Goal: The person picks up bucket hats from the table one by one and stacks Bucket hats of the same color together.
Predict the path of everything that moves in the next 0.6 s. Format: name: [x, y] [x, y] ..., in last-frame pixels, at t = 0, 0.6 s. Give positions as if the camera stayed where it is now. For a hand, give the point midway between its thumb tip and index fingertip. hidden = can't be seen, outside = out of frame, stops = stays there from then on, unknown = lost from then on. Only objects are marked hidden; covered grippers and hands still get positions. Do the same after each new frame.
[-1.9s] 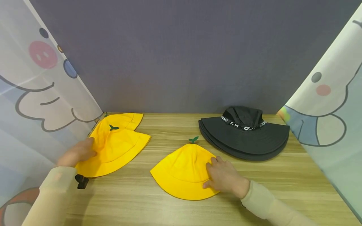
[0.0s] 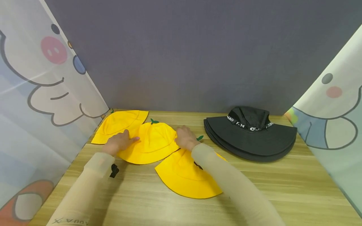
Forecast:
yellow bucket hat with green sprout: [150, 143] [158, 129]
left hand: [129, 138] [133, 126]
right hand: [174, 137] [186, 127]

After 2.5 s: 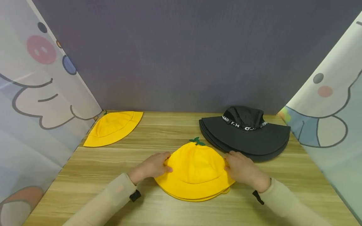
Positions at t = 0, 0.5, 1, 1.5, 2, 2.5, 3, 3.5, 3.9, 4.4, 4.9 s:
yellow bucket hat with green sprout: [113, 127] [113, 127] [113, 127] [113, 127] [113, 127] [116, 126] [127, 131] [138, 135] [146, 138] [148, 139] [149, 140]
left hand: [170, 165] [170, 165] [163, 160] [133, 133] [104, 126] [96, 134] [107, 137] [120, 139] [128, 140] [131, 140] [133, 141]
right hand: [225, 170] [209, 185] [210, 185] [210, 185] [210, 185] [209, 184] [209, 184] [210, 183] [194, 158] [177, 134] [167, 139]

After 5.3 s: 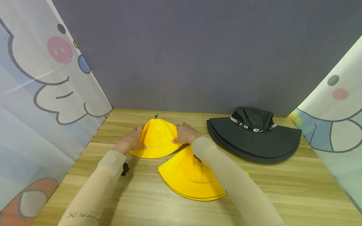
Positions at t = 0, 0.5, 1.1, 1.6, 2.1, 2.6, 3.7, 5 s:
yellow bucket hat with green sprout: hidden hidden hidden hidden hidden hidden [197, 198] [174, 164]
yellow bucket hat with green sprout: [193, 174] [193, 174] [193, 174] [193, 174] [193, 174] hidden [199, 190] [176, 161]
yellow bucket hat with green sprout: [158, 137] [163, 133] [180, 129] [194, 140] [205, 162] [203, 168] [199, 168] [178, 142]
left hand: [142, 138] [145, 130] [158, 124] [172, 133] [185, 156] [183, 165] [192, 176] [170, 147]
right hand: [172, 135] [182, 131] [200, 130] [221, 140] [234, 168] [231, 173] [213, 179] [187, 148]

